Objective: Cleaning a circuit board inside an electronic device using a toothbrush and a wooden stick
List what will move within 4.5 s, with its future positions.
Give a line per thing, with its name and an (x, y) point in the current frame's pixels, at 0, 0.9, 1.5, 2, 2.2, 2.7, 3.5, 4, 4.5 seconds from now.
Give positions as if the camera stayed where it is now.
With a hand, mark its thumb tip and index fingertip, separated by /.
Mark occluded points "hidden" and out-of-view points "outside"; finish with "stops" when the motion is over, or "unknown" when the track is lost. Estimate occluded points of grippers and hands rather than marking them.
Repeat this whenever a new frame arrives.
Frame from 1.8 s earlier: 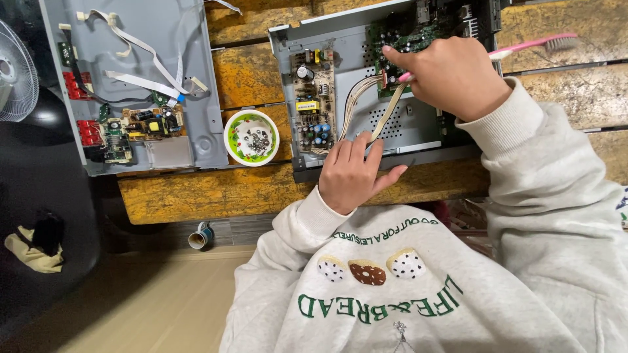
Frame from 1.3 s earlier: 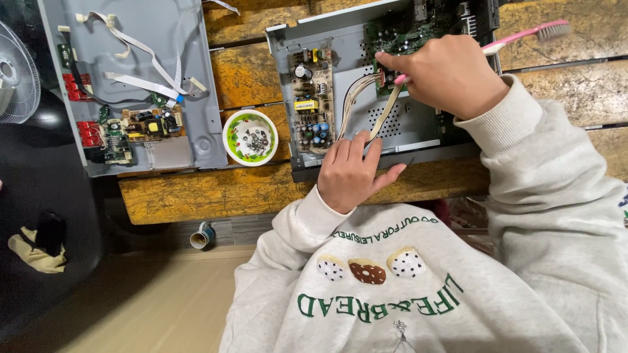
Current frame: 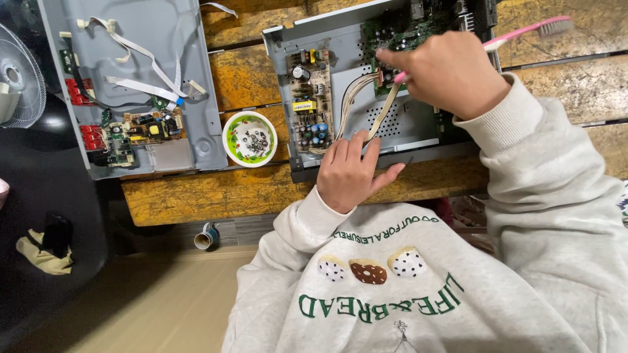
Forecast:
pink and white toothbrush: (488, 46) (496, 47) (500, 53) (507, 52) (507, 56) (507, 56) (504, 58) (502, 56) (505, 63)
right hand: (414, 70)/(381, 52) (426, 74)/(388, 62) (433, 75)/(389, 64) (437, 71)/(407, 40) (433, 77)/(401, 47) (436, 73)/(404, 46) (436, 73)/(397, 54) (430, 71)/(392, 45) (435, 73)/(395, 52)

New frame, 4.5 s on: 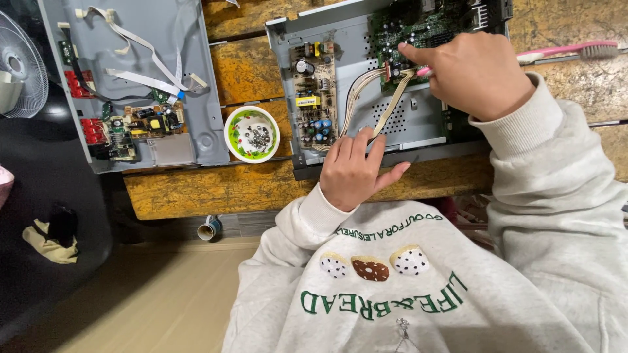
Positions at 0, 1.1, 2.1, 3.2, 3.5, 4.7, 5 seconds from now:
pink and white toothbrush: (520, 59) (422, 88) (435, 95) (444, 87) (431, 116) (459, 100) (461, 123)
right hand: (445, 68)/(404, 45) (406, 142)/(390, 125) (445, 117)/(445, 114) (462, 130)/(442, 108) (425, 154)/(423, 136) (444, 126)/(444, 111) (457, 122)/(455, 139)

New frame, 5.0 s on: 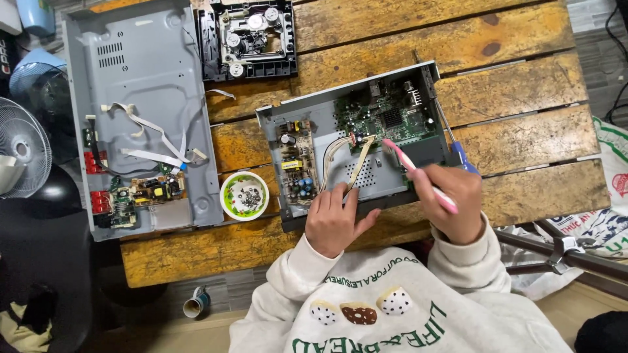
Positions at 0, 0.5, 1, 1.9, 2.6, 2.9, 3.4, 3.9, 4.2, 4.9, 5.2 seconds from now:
pink and white toothbrush: (418, 174) (397, 155) (389, 150) (415, 134) (426, 147) (427, 147) (411, 141) (422, 144) (419, 143) (425, 158) (433, 161)
right hand: (414, 173)/(417, 187) (411, 185)/(393, 160) (394, 172)/(388, 165) (421, 187)/(405, 145) (434, 167)/(422, 157) (461, 169)/(431, 157) (421, 154)/(411, 158) (442, 157)/(424, 159) (435, 155)/(419, 158) (450, 176)/(432, 179) (465, 179)/(441, 181)

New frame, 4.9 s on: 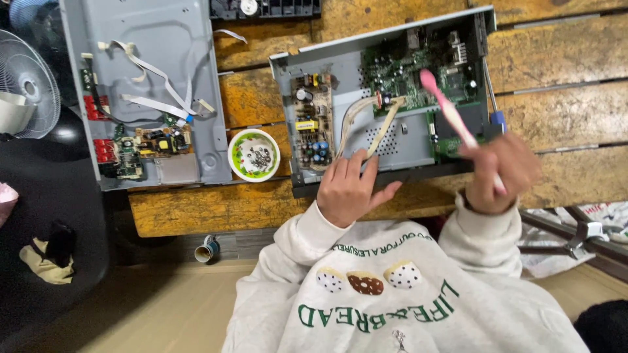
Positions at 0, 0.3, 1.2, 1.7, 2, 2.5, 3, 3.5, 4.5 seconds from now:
pink and white toothbrush: (460, 129) (470, 134) (458, 112) (463, 141) (452, 128) (456, 138) (463, 121) (460, 118) (461, 129)
right hand: (488, 153)/(463, 154) (506, 158)/(474, 157) (472, 133)/(456, 141) (480, 155)/(461, 168) (472, 146)/(450, 158) (489, 161)/(458, 163) (494, 158)/(460, 146) (479, 141)/(453, 147) (482, 149)/(460, 155)

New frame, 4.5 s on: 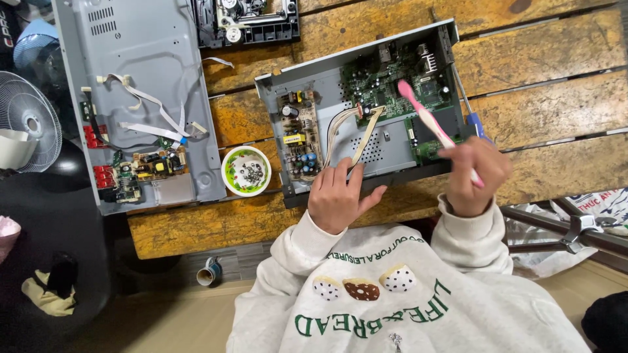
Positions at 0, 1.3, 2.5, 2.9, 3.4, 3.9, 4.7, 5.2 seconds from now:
pink and white toothbrush: (439, 132) (457, 88) (513, 79) (503, 84) (520, 64) (480, 81) (465, 107) (475, 90)
right hand: (459, 149)/(441, 157) (482, 62)/(484, 70) (571, 41)/(573, 61) (551, 58)/(542, 74) (578, 66)/(557, 73) (481, 100)/(495, 100) (470, 103)/(474, 121) (489, 101)/(483, 98)

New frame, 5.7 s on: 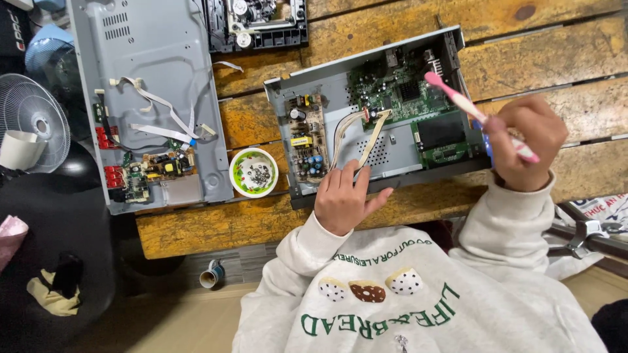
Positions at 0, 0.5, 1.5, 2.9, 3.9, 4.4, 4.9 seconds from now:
pink and white toothbrush: (479, 116) (470, 94) (471, 92) (486, 107) (480, 92) (487, 99) (485, 114)
right hand: (492, 117)/(492, 126) (477, 100)/(482, 106) (484, 100)/(483, 111) (506, 114)/(499, 136) (494, 101)/(487, 120) (504, 107)/(494, 126) (496, 125)/(492, 135)

